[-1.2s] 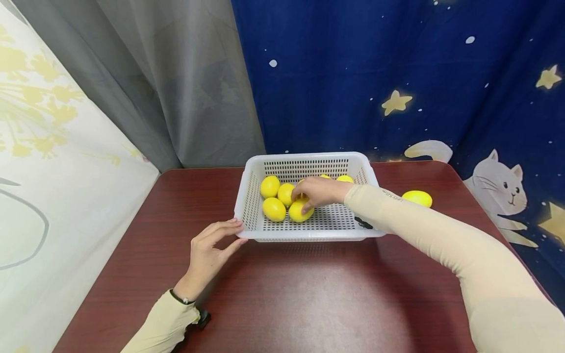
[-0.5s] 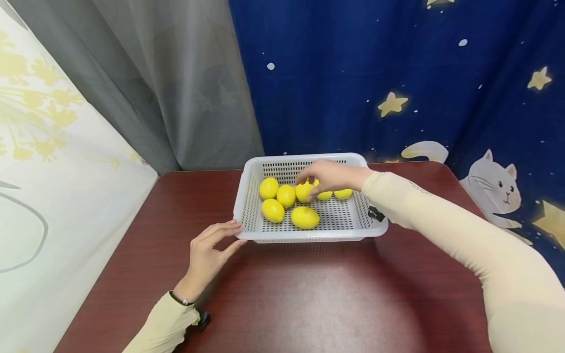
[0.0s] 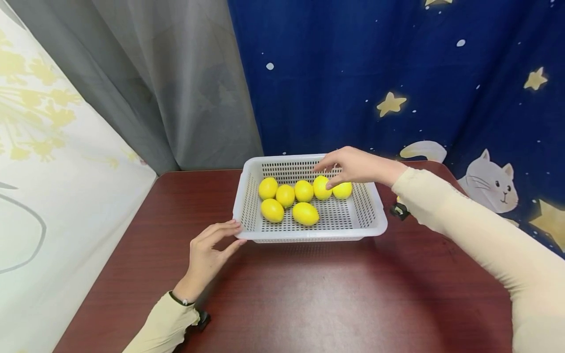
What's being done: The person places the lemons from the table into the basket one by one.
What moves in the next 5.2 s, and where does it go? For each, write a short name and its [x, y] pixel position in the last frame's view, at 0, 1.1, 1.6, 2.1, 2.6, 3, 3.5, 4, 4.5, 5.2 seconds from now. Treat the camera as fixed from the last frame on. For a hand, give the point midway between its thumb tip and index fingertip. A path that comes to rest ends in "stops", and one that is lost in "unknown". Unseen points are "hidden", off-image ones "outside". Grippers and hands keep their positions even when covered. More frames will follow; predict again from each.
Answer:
yellow lemon: [412, 200] [412, 200] [412, 200] [412, 200] [412, 200] [412, 200] [412, 199] [412, 185] [400, 169] [365, 168]
right hand: [314, 180] [378, 160] [398, 168] [404, 185] [405, 197] [404, 198] [406, 199] [407, 184] [395, 168] [360, 167]

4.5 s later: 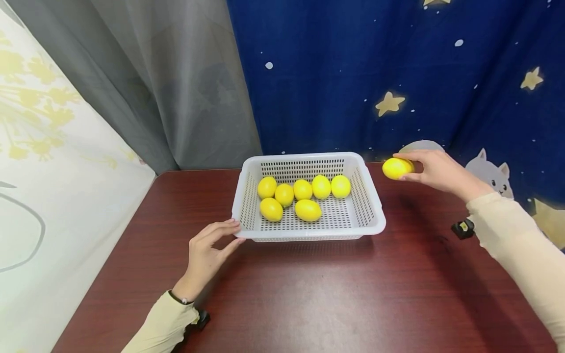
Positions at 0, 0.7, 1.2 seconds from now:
yellow lemon: [398, 169] [363, 167] [343, 171]
right hand: [394, 167] [359, 167] [336, 170]

